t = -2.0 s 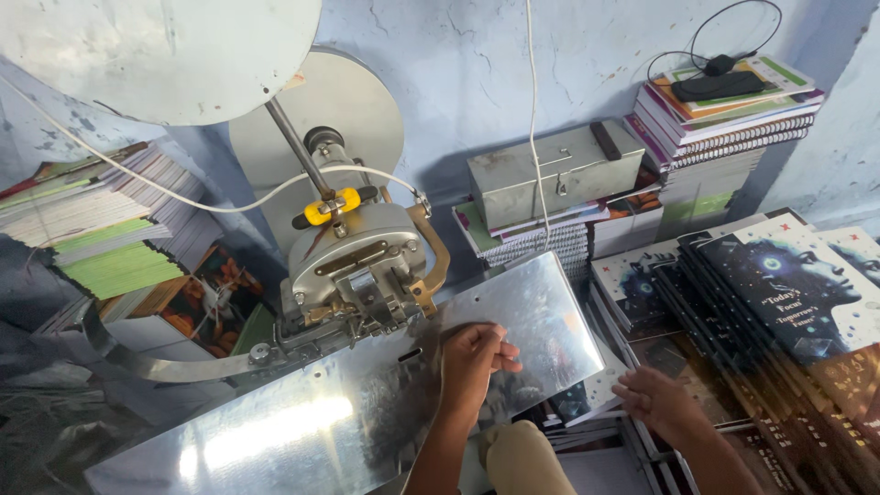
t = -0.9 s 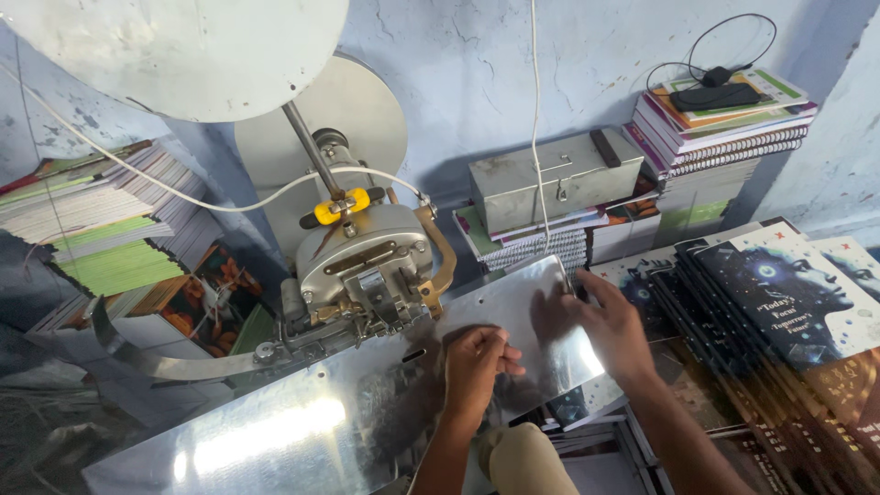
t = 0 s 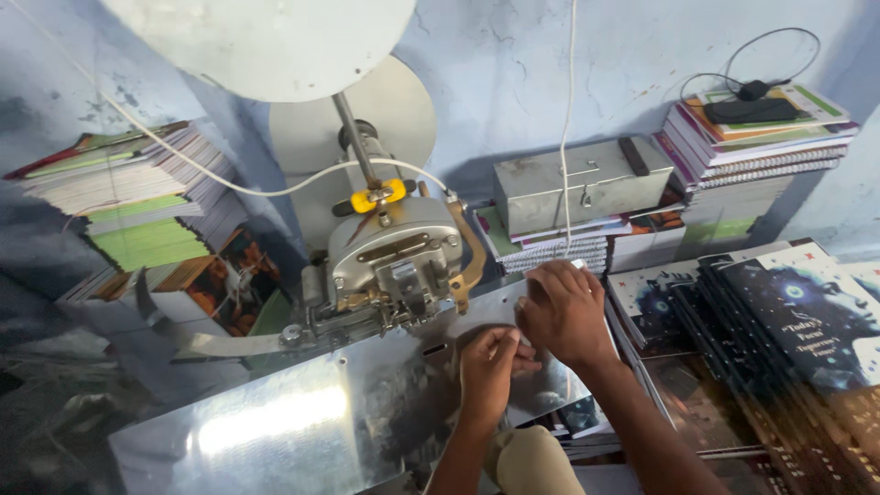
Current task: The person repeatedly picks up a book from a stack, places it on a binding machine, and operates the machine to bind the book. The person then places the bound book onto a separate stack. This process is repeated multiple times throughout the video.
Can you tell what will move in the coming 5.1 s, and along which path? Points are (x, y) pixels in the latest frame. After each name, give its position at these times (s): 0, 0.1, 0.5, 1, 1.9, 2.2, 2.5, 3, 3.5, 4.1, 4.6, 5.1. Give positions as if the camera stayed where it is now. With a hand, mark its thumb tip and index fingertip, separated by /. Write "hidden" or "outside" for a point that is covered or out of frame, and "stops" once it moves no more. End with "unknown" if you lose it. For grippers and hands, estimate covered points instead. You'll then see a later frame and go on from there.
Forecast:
left hand: (512, 334)/(522, 336) (512, 337)/(520, 333) (467, 353)/(456, 355) (416, 370)/(391, 377) (347, 386)/(294, 365) (314, 395)/(293, 370) (285, 408)/(287, 380) (283, 409)/(222, 395) (232, 442)/(226, 404) (241, 451)/(232, 414) (172, 478)/(144, 443) outside
right hand: (523, 305)/(532, 273) (523, 305)/(532, 272) (526, 302)/(536, 270) (527, 304)/(536, 273) (525, 308)/(531, 271) (477, 353)/(480, 314) (429, 373)/(419, 339) (371, 399)/(343, 365) (306, 401)/(274, 372) (261, 392)/(258, 363) stops

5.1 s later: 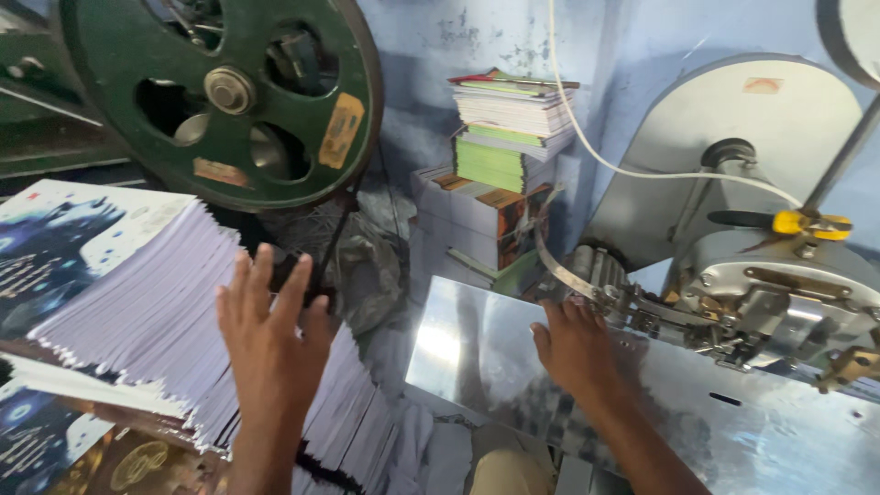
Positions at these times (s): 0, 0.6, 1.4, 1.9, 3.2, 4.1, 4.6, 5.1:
dark blue and white "Today's Focus" notebook: (66, 253) (66, 253) (24, 260) (33, 271) (30, 303) (250, 301) (390, 336) (491, 352)
left hand: (322, 303)/(307, 262) (134, 294)/(39, 242) (85, 326)/(80, 308) (148, 334)/(146, 312) (216, 392)/(217, 346) (279, 388)/(285, 355) (335, 402)/(349, 372) (420, 419)/(423, 386)
right hand: (535, 327)/(544, 304) (535, 327)/(546, 303) (535, 327)/(547, 303) (536, 327)/(547, 297) (264, 324)/(246, 345) (384, 344)/(382, 332) (494, 382)/(480, 366) (573, 407)/(559, 385)

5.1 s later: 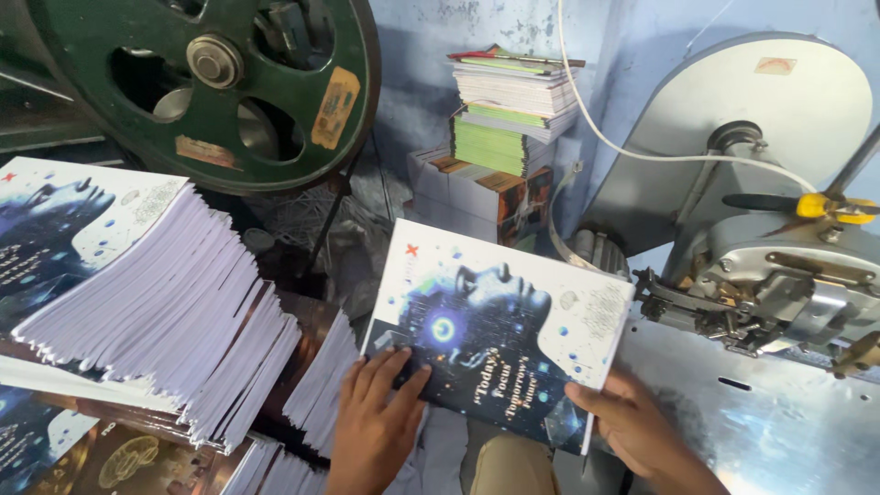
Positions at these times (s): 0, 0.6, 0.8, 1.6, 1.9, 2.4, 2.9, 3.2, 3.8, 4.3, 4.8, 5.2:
dark blue and white "Today's Focus" notebook: (495, 334) (590, 358) (600, 361) (598, 363) (601, 363) (597, 366) (595, 370) (594, 370) (590, 380) (559, 392) (516, 393) (484, 369)
left hand: (422, 403)/(424, 369) (508, 357)/(509, 319) (558, 332)/(564, 289) (598, 330)/(606, 306) (600, 342)/(611, 307) (597, 333)/(616, 307) (512, 319)/(508, 301) (500, 314)/(496, 300) (498, 379)/(506, 346) (467, 401)/(475, 384) (434, 408)/(436, 380) (404, 402)/(414, 379)
right hand: (575, 388)/(560, 366) (664, 408)/(648, 397) (669, 408)/(661, 399) (670, 410)/(660, 391) (670, 410)/(659, 390) (667, 412)/(656, 392) (668, 414)/(657, 395) (670, 415)/(658, 392) (673, 416)/(659, 395) (649, 414)/(635, 388) (637, 434)/(608, 381) (598, 447)/(573, 406)

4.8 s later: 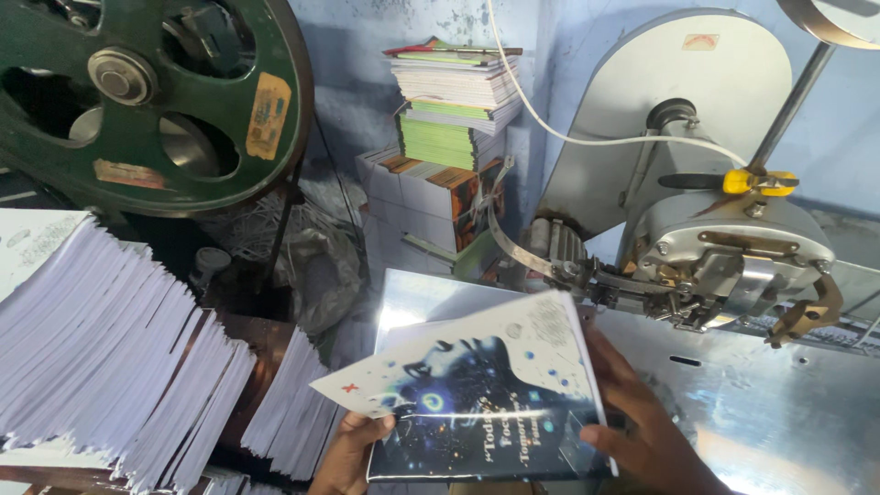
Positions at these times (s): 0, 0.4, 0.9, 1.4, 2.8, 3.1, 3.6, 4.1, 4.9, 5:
dark blue and white "Today's Focus" notebook: (474, 396) (441, 375) (396, 369) (370, 325) (406, 326) (418, 328) (450, 345) (486, 352) (521, 360) (527, 364)
left hand: (395, 419)/(397, 389) (362, 416)/(375, 390) (305, 417)/(322, 396) (200, 385)/(262, 359) (322, 273)/(323, 264) (346, 267)/(345, 256) (387, 279)/(381, 270) (418, 284)/(400, 258) (450, 289)/(438, 259) (457, 289)/(446, 259)
right hand: (589, 431)/(562, 376) (555, 445)/(528, 406) (515, 437)/(492, 413) (464, 412)/(449, 390) (483, 326)/(472, 327) (490, 308)/(489, 308) (516, 315)/(541, 348) (558, 322)/(586, 350) (606, 332)/(631, 371) (615, 337)/(638, 374)

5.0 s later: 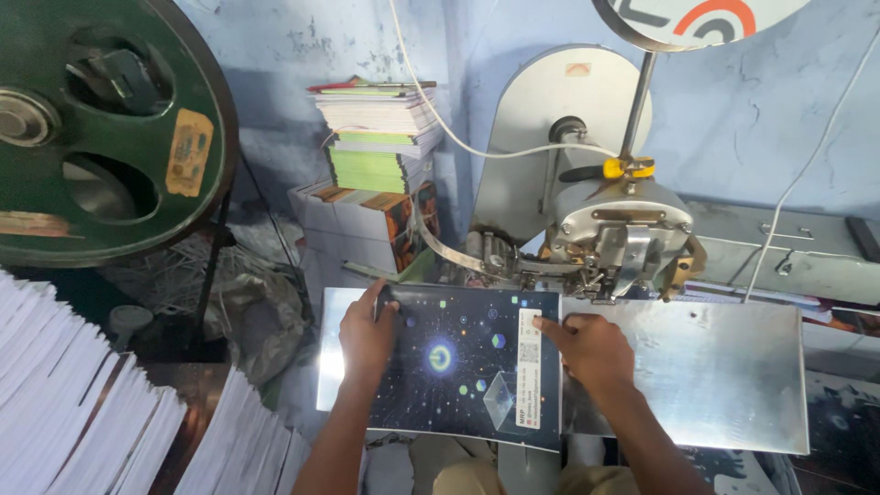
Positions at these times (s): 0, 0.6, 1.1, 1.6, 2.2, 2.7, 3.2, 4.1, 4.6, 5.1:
dark blue and white "Today's Focus" notebook: (465, 363) (504, 361) (518, 365) (536, 366) (544, 367) (549, 368) (552, 367) (548, 368) (561, 369) (585, 370)
left hand: (393, 304)/(380, 277) (427, 306)/(411, 279) (439, 309)/(423, 283) (460, 312)/(442, 284) (469, 314)/(450, 283) (471, 314)/(451, 284) (474, 316)/(453, 285) (467, 315)/(444, 284) (480, 323)/(477, 304) (505, 326)/(503, 304)
right hand: (536, 324)/(561, 355) (574, 320)/(594, 350) (589, 325)/(622, 354) (614, 327)/(633, 285) (635, 334)/(643, 289) (636, 333)/(642, 289) (638, 331)/(642, 288) (636, 336)/(640, 290) (640, 329)/(649, 283) (623, 319)/(645, 283)

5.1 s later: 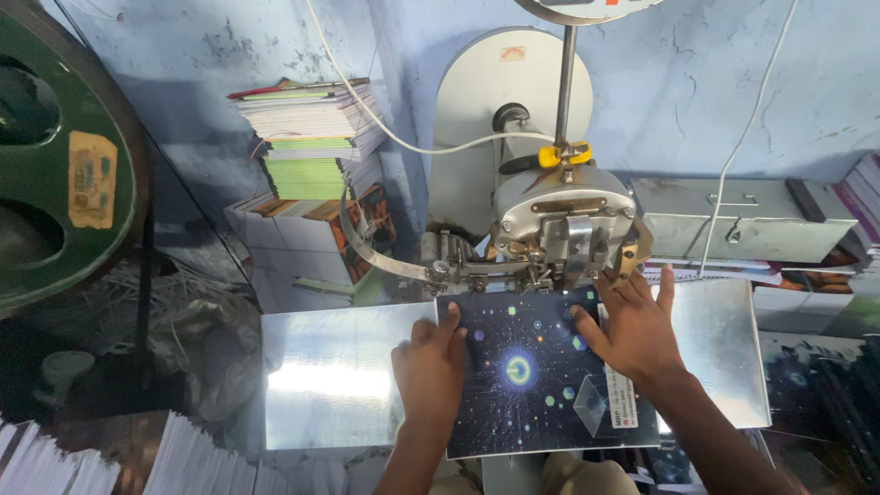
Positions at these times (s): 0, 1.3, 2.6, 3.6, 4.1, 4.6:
dark blue and white "Today's Focus" notebook: (545, 371) (587, 369) (593, 370) (630, 369) (640, 367) (648, 368)
left hand: (459, 334)/(456, 310) (502, 331)/(495, 307) (506, 332)/(499, 307) (540, 332)/(533, 306) (552, 342)/(542, 312) (558, 345)/(548, 314)
right hand: (579, 315)/(597, 275) (603, 316)/(599, 279) (606, 316)/(601, 277) (568, 303)/(578, 282) (578, 306)/(593, 281) (584, 305)/(595, 282)

